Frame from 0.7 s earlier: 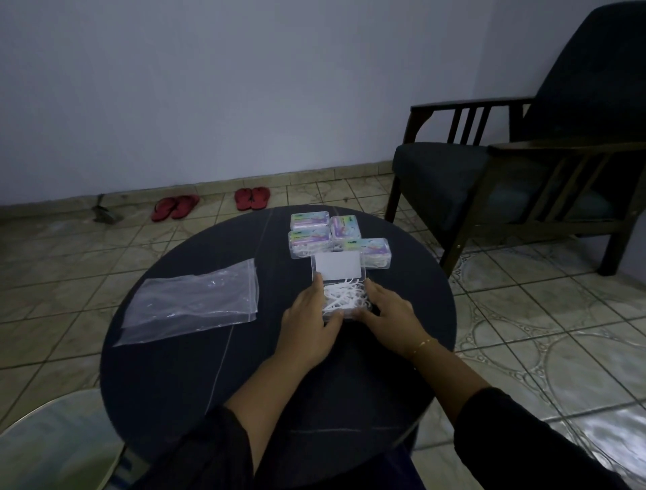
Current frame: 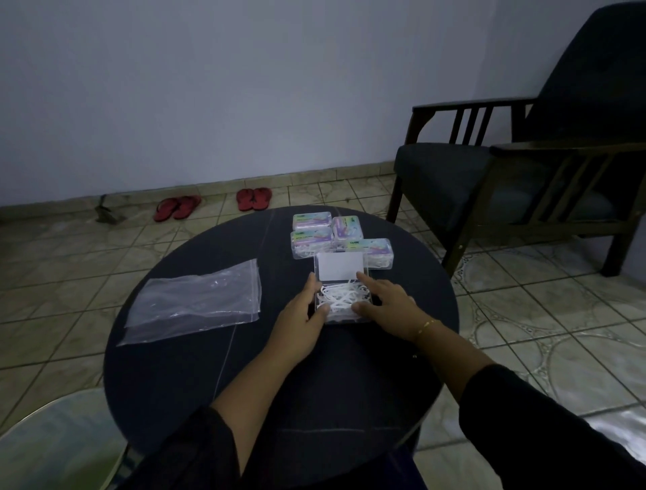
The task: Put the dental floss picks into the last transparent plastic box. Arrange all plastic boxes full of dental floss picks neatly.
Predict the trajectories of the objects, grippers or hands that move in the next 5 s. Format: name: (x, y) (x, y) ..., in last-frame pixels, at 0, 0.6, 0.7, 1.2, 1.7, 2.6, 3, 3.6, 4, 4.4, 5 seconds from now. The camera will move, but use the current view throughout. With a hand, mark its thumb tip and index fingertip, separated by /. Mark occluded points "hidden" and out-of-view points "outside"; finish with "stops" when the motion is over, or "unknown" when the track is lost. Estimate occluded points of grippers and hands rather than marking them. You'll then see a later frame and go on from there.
clear plastic floss pick box: (342, 299) (342, 301) (342, 300) (344, 300) (341, 299) (337, 295) (307, 277) (306, 283) (306, 283) (306, 283) (301, 277)
clear plastic floss pick box: (313, 242) (313, 242) (313, 242) (313, 242) (313, 242) (313, 242) (313, 242) (313, 242) (304, 242) (298, 244) (295, 240)
clear plastic floss pick box: (347, 228) (347, 228) (347, 228) (347, 228) (347, 228) (347, 228) (347, 228) (344, 220) (335, 223) (327, 222) (329, 222)
clear plastic floss pick box: (369, 253) (369, 253) (369, 253) (369, 253) (369, 253) (369, 253) (369, 253) (369, 253) (369, 253) (369, 253) (352, 244)
left hand: (327, 303)/(311, 270) (341, 317)/(298, 272) (339, 315)/(301, 274) (340, 313)/(305, 272) (335, 311)/(319, 274) (327, 311)/(321, 286) (316, 285)/(322, 266) (323, 234)/(319, 217) (310, 236)/(303, 224) (303, 239)/(300, 223) (320, 261)/(298, 232)
right hand: (350, 301)/(355, 268) (352, 317)/(372, 264) (353, 318)/(372, 266) (356, 318)/(367, 270) (357, 314)/(359, 287) (353, 306)/(356, 280) (326, 284)/(324, 263) (337, 244)/(340, 233) (343, 240)/(338, 224) (340, 232)/(333, 214) (337, 245)/(336, 229)

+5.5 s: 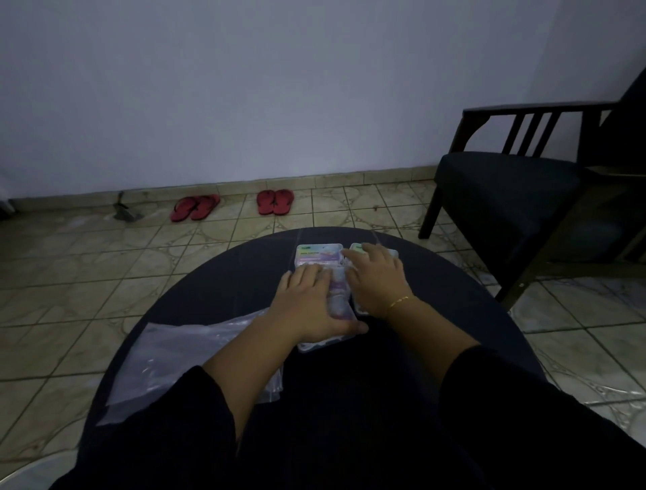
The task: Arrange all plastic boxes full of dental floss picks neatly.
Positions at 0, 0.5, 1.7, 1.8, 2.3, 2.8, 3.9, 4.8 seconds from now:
clear plastic floss pick box: (327, 325) (325, 312) (275, 279) (270, 279) (272, 279) (272, 270) (281, 264) (281, 264)
clear plastic floss pick box: (329, 281) (337, 275) (353, 292) (351, 292) (336, 293) (320, 297) (309, 288) (306, 293)
clear plastic floss pick box: (372, 255) (394, 256) (378, 261) (373, 261) (374, 263) (374, 263) (381, 258) (381, 258)
clear plastic floss pick box: (406, 291) (410, 287) (413, 291) (410, 291) (391, 292) (375, 295) (362, 284) (360, 291)
clear plastic zip bag: (187, 359) (187, 359) (187, 359) (187, 359) (187, 359) (187, 359) (187, 359) (214, 371)
left hand: (365, 326)/(331, 265) (361, 321)/(342, 286) (355, 281)/(333, 258) (348, 282)/(327, 260) (324, 283)/(311, 251) (315, 286)/(290, 263) (323, 292)/(317, 263) (197, 369)/(195, 324)
right hand: (347, 266)/(345, 244) (348, 275)/(345, 252) (372, 266)/(367, 262) (369, 266)/(369, 258) (347, 280)/(375, 247) (331, 283)/(356, 259) (348, 284)/(351, 255) (246, 372)/(269, 318)

